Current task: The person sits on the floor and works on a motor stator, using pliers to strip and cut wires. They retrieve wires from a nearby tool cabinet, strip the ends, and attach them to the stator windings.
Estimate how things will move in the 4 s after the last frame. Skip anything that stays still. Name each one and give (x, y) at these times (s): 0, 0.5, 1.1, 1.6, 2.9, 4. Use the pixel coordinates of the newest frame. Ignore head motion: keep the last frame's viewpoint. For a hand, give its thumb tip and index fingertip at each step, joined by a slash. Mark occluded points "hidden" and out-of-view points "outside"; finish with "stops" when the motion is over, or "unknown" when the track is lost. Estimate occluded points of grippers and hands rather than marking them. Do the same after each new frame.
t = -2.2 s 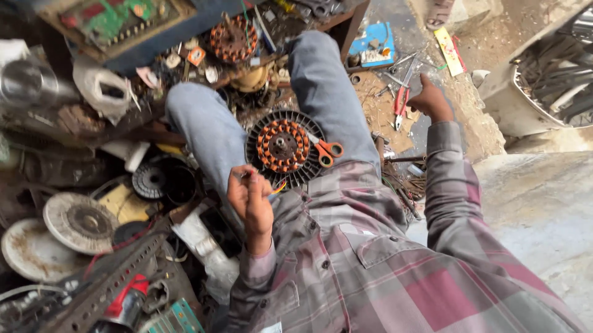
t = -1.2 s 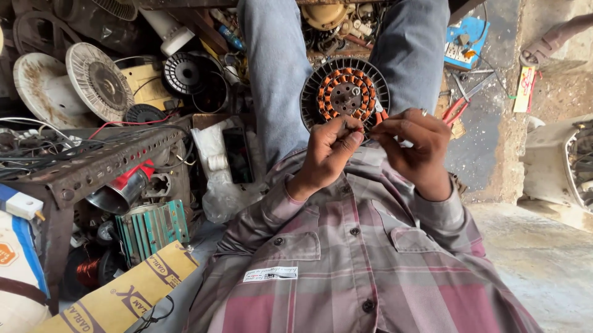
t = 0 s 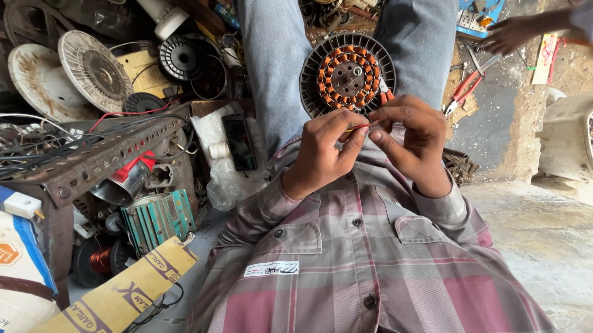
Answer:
orange-handled scissors: (386, 94) (386, 94) (386, 97) (389, 98) (389, 151) (387, 107)
bunch of red, yellow and black wires: (363, 127) (364, 120) (361, 144) (354, 129) (368, 133) (369, 119)
left hand: (366, 126)/(363, 124) (363, 122)/(363, 113) (356, 115)/(361, 117) (350, 114)/(355, 114) (361, 131)/(367, 130) (362, 117)/(364, 114)
right hand: (370, 132)/(376, 117) (376, 119)/(383, 119) (392, 113)/(395, 104) (387, 106)/(395, 106) (387, 161)/(390, 138) (383, 120)/(388, 110)

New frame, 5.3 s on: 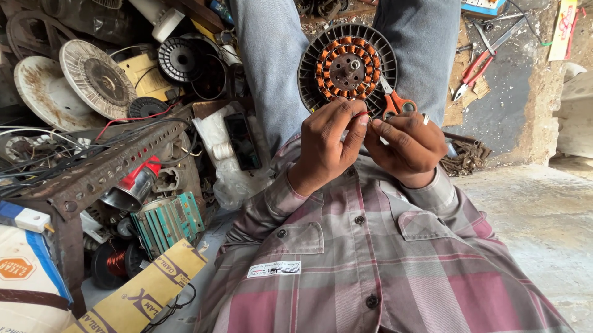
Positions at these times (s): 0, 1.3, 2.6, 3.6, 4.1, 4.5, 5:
bunch of red, yellow and black wires: (370, 121) (370, 118) (363, 127) (356, 126) (361, 125) (366, 110) (409, 77)
left hand: (365, 112)/(363, 107) (367, 123)/(361, 123) (359, 131)/(356, 130) (367, 130)/(371, 124) (357, 124)/(355, 121) (346, 97)/(346, 91) (360, 64)/(363, 50)
right hand: (367, 121)/(378, 120) (374, 114)/(376, 114) (367, 134)/(370, 138) (369, 140)/(359, 115) (365, 132)/(367, 130) (387, 115)/(388, 114) (422, 82)/(429, 79)

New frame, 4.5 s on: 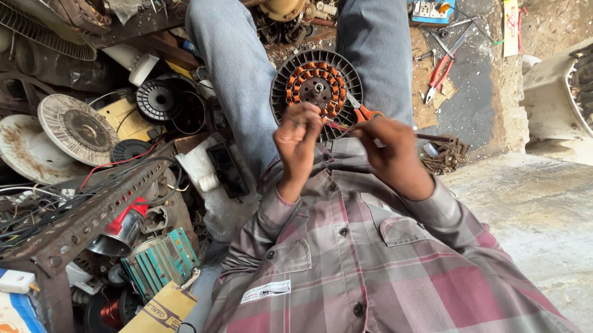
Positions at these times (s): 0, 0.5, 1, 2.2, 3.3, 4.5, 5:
orange-handled scissors: (362, 110) (362, 110) (362, 110) (362, 110) (390, 107) (341, 101) (350, 94)
bunch of red, yellow and black wires: (337, 127) (370, 93) (334, 67) (317, 75) (314, 27) (319, 30) (335, 48)
left hand: (317, 117)/(316, 112) (326, 85)/(327, 72) (321, 80)/(331, 67) (322, 85)/(327, 70) (314, 64)/(315, 54) (316, 72)/(316, 62) (324, 83)/(325, 68)
right hand: (357, 129)/(357, 127) (382, 95)/(388, 92) (354, 68)/(345, 66) (325, 81)/(323, 77) (390, 123)/(392, 110) (359, 109)/(363, 114) (363, 107)/(360, 93)

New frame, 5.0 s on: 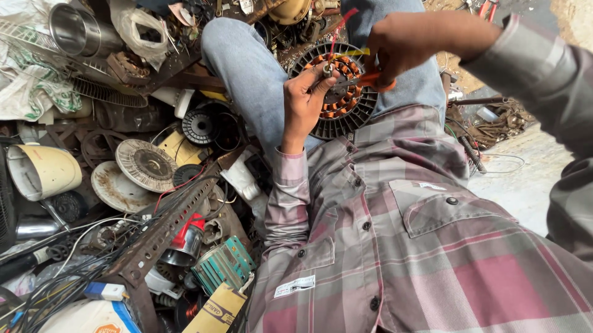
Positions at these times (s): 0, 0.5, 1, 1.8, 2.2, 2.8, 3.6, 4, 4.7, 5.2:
orange-handled scissors: (365, 80) (368, 85) (372, 84) (377, 88) (386, 89) (379, 73) (397, 85) stops
bunch of red, yellow and black wires: (337, 40) (343, 56) hidden hidden hidden hidden hidden hidden (340, 80) (341, 80)
left hand: (334, 77)/(333, 62) (336, 81)/(334, 69) (337, 74)/(333, 51) (339, 71)/(334, 52) (342, 74)/(336, 52) (340, 72)/(327, 61) (334, 73)/(324, 54) (333, 72)/(326, 56) (336, 82)/(319, 54) (337, 80)/(326, 59)
right hand: (382, 90)/(377, 76) (388, 73)/(377, 72) (385, 88)/(375, 88) (394, 92)/(380, 93) (404, 95)/(382, 90) (370, 86)/(374, 77) (334, 87)/(333, 78) (341, 92)/(336, 72) (344, 105)/(341, 91) (346, 93)/(351, 88)

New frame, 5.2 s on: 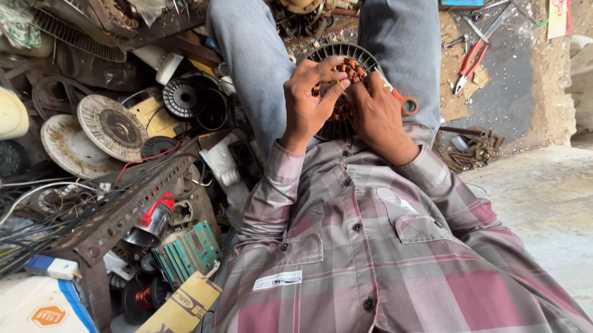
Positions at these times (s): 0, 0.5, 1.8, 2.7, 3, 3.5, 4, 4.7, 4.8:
bunch of red, yellow and black wires: (350, 81) (350, 91) (353, 89) (351, 88) (347, 89) (342, 86) (342, 89) (339, 87) (338, 87)
left hand: (348, 81)/(343, 56) (348, 106)/(354, 94) (349, 100)/(351, 95) (345, 101)/(350, 95) (345, 101)/(352, 83) (338, 93)/(350, 78) (340, 97)/(348, 83) stops

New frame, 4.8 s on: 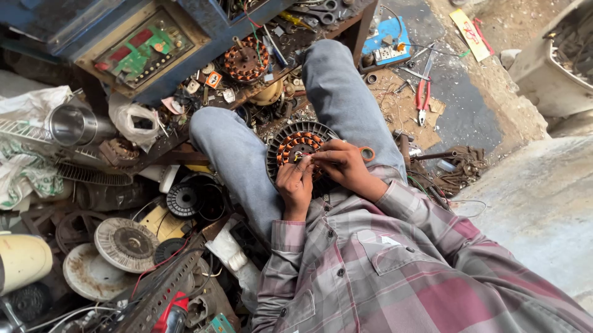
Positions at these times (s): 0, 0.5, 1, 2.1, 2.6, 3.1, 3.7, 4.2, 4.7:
orange-handled scissors: (361, 153) (361, 153) (361, 153) (361, 153) (361, 153) (361, 153) (349, 154) (363, 136) (303, 38)
left hand: (310, 163)/(309, 153) (306, 164)/(304, 156) (306, 165)/(306, 159) (309, 162)/(305, 151) (306, 163)/(302, 154) (308, 164)/(305, 157) (303, 164)/(290, 157) (312, 166)/(284, 136) (320, 166)/(302, 130)
right hand: (317, 164)/(313, 155) (313, 164)/(312, 160) (311, 165)/(310, 159) (316, 169)/(312, 161) (310, 167)/(308, 161) (312, 166)/(312, 161) (347, 168)/(344, 146) (363, 149)/(367, 139) (298, 51)/(301, 41)

